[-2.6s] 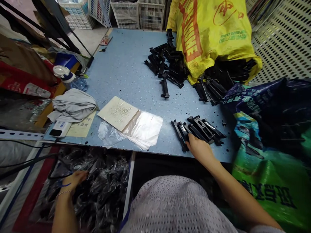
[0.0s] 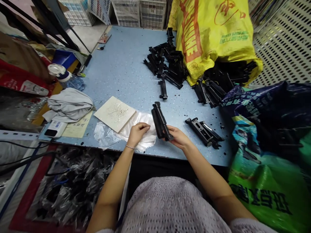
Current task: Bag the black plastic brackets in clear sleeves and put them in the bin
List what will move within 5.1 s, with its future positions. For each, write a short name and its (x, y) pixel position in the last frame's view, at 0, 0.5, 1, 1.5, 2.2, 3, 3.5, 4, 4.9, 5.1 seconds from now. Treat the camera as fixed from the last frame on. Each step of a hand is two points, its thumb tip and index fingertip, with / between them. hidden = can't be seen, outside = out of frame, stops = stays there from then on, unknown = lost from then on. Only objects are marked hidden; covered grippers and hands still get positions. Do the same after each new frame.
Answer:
black plastic bracket: (160, 122) (157, 137) (100, 179) hidden hidden hidden hidden hidden hidden hidden
black plastic bracket: (199, 131) (199, 131) (199, 131) (181, 135) (170, 138) (158, 130) (132, 146) hidden hidden hidden
black plastic bracket: (211, 133) (211, 133) (211, 133) (211, 133) (211, 133) (211, 133) (211, 133) (197, 128) (162, 122) (160, 137)
clear plastic sleeve: (147, 131) (147, 132) (101, 178) hidden hidden hidden hidden hidden hidden hidden
clear plastic sleeve: hidden hidden hidden hidden (148, 131) (147, 133) (132, 142) hidden hidden hidden
left hand: (149, 128)/(149, 128) (141, 131)/(145, 120) (96, 179)/(102, 174) unknown
right hand: (163, 131)/(160, 129) (163, 143)/(161, 143) (167, 145)/(163, 138) (187, 135)/(180, 128) (173, 145)/(174, 136) (161, 131)/(157, 128) (156, 157)/(147, 146) (205, 131)/(203, 128) (163, 130)/(160, 129) (164, 141)/(160, 135)

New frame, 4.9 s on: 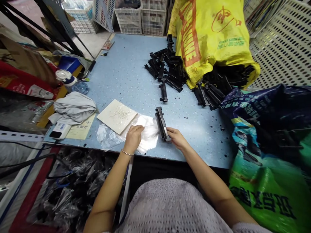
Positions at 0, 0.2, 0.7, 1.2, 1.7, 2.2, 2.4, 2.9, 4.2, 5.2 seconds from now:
black plastic bracket: (162, 124) (161, 138) (129, 147) hidden hidden hidden hidden hidden hidden hidden
black plastic bracket: (164, 93) (164, 93) (164, 93) (164, 93) (156, 113) (166, 120) (165, 119) (180, 119) (200, 131) (200, 131)
black plastic bracket: hidden hidden hidden hidden hidden hidden hidden hidden (159, 114) (184, 136)
clear plastic sleeve: (147, 132) (149, 133) (128, 145) hidden hidden hidden hidden hidden hidden hidden
left hand: (140, 132)/(146, 129) (141, 131)/(146, 123) (134, 166)/(143, 153) unknown
right hand: (164, 132)/(161, 131) (165, 142)/(161, 137) (145, 158)/(141, 154) (156, 133)/(155, 129) (164, 114)/(160, 123) (175, 111)/(172, 122) (169, 133)/(170, 139) (185, 119)/(184, 126) (168, 117)/(169, 123) (178, 118)/(172, 126)

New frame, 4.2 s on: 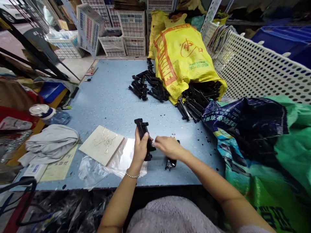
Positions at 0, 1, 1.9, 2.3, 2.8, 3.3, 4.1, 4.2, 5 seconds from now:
black plastic bracket: (144, 138) (173, 160) stops
black plastic bracket: hidden (150, 132) (151, 147) (163, 162) stops
black plastic bracket: hidden hidden (157, 96) (155, 104) (151, 139) (148, 139) (146, 133) (160, 147) (156, 155)
left hand: (148, 132)/(142, 125) (147, 125)/(151, 121) (152, 137)/(153, 137) (154, 136)/(151, 128) (149, 132)/(156, 133) (146, 133)/(152, 136) (148, 136)/(154, 125) (165, 155)/(165, 138) (147, 135)/(141, 127)
right hand: (152, 141)/(155, 145) (162, 141)/(158, 149) (153, 118)/(154, 121) (159, 107)/(160, 112) (155, 124)/(157, 124) (156, 151)/(157, 155) (156, 141)/(161, 150) (157, 138)/(162, 147) (152, 109)/(152, 100)

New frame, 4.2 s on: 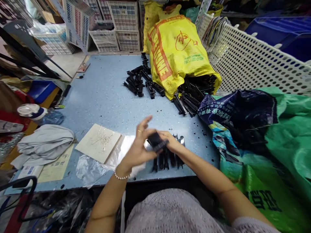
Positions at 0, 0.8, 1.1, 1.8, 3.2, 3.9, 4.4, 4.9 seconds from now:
black plastic bracket: (157, 142) (154, 151) (154, 151) (154, 151) (154, 151) (154, 151) (154, 151) (154, 148)
black plastic bracket: hidden (146, 97) (142, 132) (146, 152) (136, 143) (140, 170) (97, 190) hidden
clear plastic sleeve: hidden hidden hidden hidden (131, 158) (131, 158) (99, 189) hidden
left hand: (162, 150)/(162, 133) (144, 132)/(139, 124) (146, 129)/(146, 127) (145, 147)/(148, 147) (125, 163)/(130, 160) (119, 160)/(121, 148) (109, 217)/(114, 200) (62, 225)/outside
right hand: (154, 133)/(159, 142) (149, 105)/(148, 97) (152, 129)/(150, 127) (154, 172)/(156, 173) (139, 153)/(138, 154) (144, 175)/(145, 180) (134, 179)/(127, 178) (160, 138)/(153, 138)

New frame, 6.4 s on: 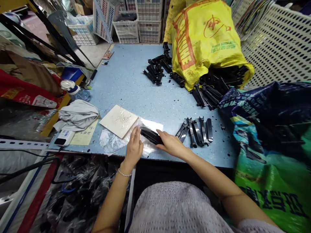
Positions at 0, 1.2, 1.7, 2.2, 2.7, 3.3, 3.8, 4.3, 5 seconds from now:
black plastic bracket: (195, 133) (195, 133) (195, 133) (195, 133) (195, 133) (195, 133) (195, 133) (190, 135) (159, 123)
black plastic bracket: (183, 131) (178, 137) (169, 128) (151, 125) (158, 133) (156, 144) (114, 176) hidden hidden
clear plastic sleeve: hidden (147, 135) (148, 133) (147, 137) (147, 137) (148, 135) (112, 177) hidden hidden
left hand: (141, 141)/(142, 128) (116, 170)/(113, 175) (148, 133)/(146, 135) (147, 134)/(145, 134) (147, 138)/(149, 128) (142, 140)/(144, 127) (113, 180)/(115, 171) (131, 166)/(129, 171) (151, 130)/(149, 131)
right hand: (158, 145)/(156, 130) (183, 141)/(186, 139) (171, 136)/(167, 135) (157, 133)/(153, 133) (161, 140)/(155, 136) (162, 148)/(158, 146) (152, 155)/(147, 151) (195, 138)/(195, 135) (162, 131)/(160, 131)

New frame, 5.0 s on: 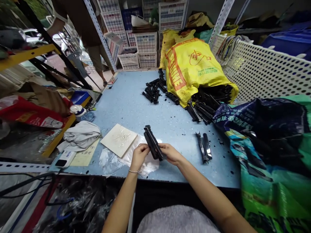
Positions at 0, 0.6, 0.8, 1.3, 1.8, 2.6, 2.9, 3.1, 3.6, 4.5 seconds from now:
black plastic bracket: (204, 147) (204, 147) (204, 147) (204, 147) (213, 151) (149, 141) (174, 126) (179, 136) (155, 141) (157, 153)
black plastic bracket: (154, 143) (161, 161) (148, 153) (119, 201) hidden hidden hidden hidden hidden hidden
clear plastic sleeve: (146, 156) (149, 155) (146, 150) (118, 201) hidden hidden hidden hidden hidden hidden
left hand: (149, 149)/(148, 150) (144, 152)/(147, 141) (152, 172)/(155, 156) (114, 205)/(122, 193) (117, 207)/(117, 212) (148, 162)/(145, 158) (150, 161)/(149, 159) (154, 155)/(155, 157) (152, 153)/(151, 156) (147, 155)/(150, 141)
right hand: (159, 150)/(157, 150) (165, 165)/(160, 155) (151, 157)/(150, 151) (141, 185)/(135, 183) (219, 141)/(207, 141) (153, 145)/(148, 150) (172, 131)/(171, 133) (181, 143)/(177, 143) (157, 150)/(154, 150) (162, 162)/(162, 145)

